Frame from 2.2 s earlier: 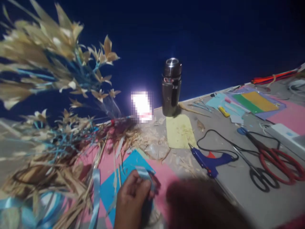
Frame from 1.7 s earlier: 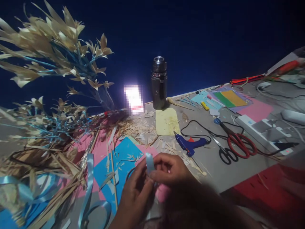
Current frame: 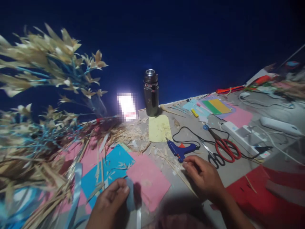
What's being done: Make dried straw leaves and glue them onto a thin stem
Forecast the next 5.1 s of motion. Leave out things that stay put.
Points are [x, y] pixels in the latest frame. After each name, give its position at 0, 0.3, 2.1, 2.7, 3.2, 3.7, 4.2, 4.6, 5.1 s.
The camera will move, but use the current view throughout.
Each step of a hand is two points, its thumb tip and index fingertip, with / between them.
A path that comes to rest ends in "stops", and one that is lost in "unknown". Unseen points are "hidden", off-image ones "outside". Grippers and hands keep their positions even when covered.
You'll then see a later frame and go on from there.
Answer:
short light blue satin ribbon: [130, 193] [142, 182] [139, 189] stops
left hand: [130, 186]/[126, 189] [138, 176]/[141, 179] [71, 199]/[71, 198] [121, 162]/[123, 163] [137, 143]/[137, 149] [138, 145]/[137, 151] [139, 148]/[137, 147] [142, 155]/[140, 155] [139, 157]/[135, 162]
right hand: [185, 164]/[184, 166] [180, 167]/[179, 171] [162, 194]/[162, 198] [164, 190]/[172, 203] [165, 189]/[174, 201] [161, 190]/[170, 201] [153, 152]/[150, 159] [139, 147]/[144, 147] unknown

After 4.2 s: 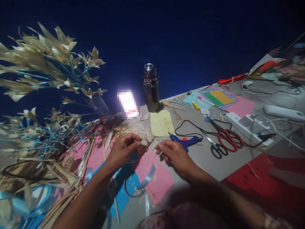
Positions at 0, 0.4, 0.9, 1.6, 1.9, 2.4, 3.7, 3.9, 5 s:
small thin dried straw strip: [144, 142] [145, 144] [142, 147] [144, 149] [147, 150] [151, 141] [140, 167] [138, 168] [143, 167]
left hand: [143, 142]/[141, 141] [147, 149]/[145, 149] [145, 151]/[141, 155] [150, 156]/[150, 165] [150, 156]/[146, 172] [151, 166]/[148, 170] [138, 165]/[136, 166] [135, 168]/[135, 170] [142, 170]/[144, 170]
right hand: [158, 146]/[155, 152] [143, 141]/[148, 141] unknown

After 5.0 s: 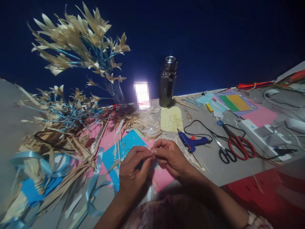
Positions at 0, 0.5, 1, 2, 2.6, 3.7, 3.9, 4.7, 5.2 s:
small thin dried straw strip: [153, 153] [153, 155] [154, 155] [155, 153] [159, 152] [153, 157] stops
left hand: [151, 156]/[154, 156] [151, 157]/[151, 159] [155, 157]/[154, 161] [146, 153]/[151, 150] [156, 155]/[154, 156] [153, 158]/[150, 155] [154, 158]/[154, 154] [153, 159]/[153, 163] [152, 158]/[155, 161]
right hand: [151, 152]/[154, 151] [151, 157]/[154, 152] [157, 157]/[154, 155] [158, 151]/[159, 149] [161, 152]/[163, 151] [155, 157]/[156, 154] [154, 158]/[156, 153] [155, 158]/[152, 160] [156, 157]/[151, 157]

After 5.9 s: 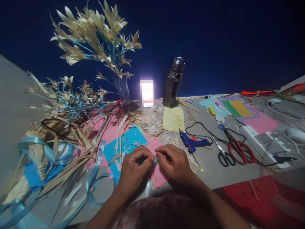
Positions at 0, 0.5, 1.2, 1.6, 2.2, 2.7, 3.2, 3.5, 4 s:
left hand: [154, 156]/[153, 162] [152, 156]/[150, 161] [152, 152]/[150, 158] [151, 155]/[153, 149] [154, 154]/[153, 153] [152, 152]/[148, 155] [151, 152]/[148, 156] [154, 157]/[149, 161] [150, 158]/[149, 165]
right hand: [160, 153]/[155, 154] [164, 147]/[159, 151] [155, 155]/[156, 162] [154, 157]/[154, 163] [154, 160]/[153, 166] [154, 160]/[151, 167] [152, 162]/[151, 162] [154, 163]/[154, 166] [159, 154]/[158, 162]

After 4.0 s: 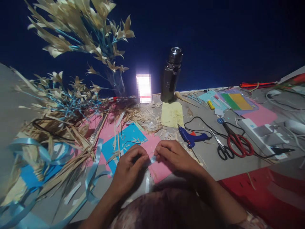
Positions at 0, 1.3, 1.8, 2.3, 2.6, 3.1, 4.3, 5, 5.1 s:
small thin dried straw strip: [152, 156] [153, 150] hidden hidden hidden hidden hidden hidden hidden
small pale dried straw piece: hidden hidden hidden [148, 107] [148, 130] [155, 147] [155, 155] [152, 151] [153, 151]
right hand: [158, 150]/[157, 159] [151, 154]/[156, 154] [155, 108]/[155, 109] [147, 105]/[150, 108] [148, 129]/[150, 130] [154, 148]/[153, 150] [158, 158]/[160, 162] [152, 151]/[155, 153] [154, 150]/[156, 152]

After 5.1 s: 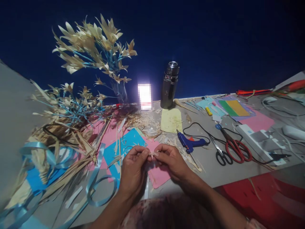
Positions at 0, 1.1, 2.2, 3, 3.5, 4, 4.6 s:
small pale dried straw piece: [152, 155] [155, 156] [155, 163] [156, 152] [155, 153] [157, 152] [154, 159]
left hand: [150, 149]/[147, 152] [154, 158]/[152, 159] [154, 163]/[151, 162] [155, 155]/[152, 156] [156, 154]/[153, 155] [148, 151]/[146, 152] [152, 156]/[149, 156]
right hand: [153, 154]/[155, 156] [156, 156]/[158, 156] [157, 164]/[156, 166] [158, 154]/[159, 156] [154, 152]/[157, 154] [158, 152]/[158, 153] [154, 161]/[157, 158]

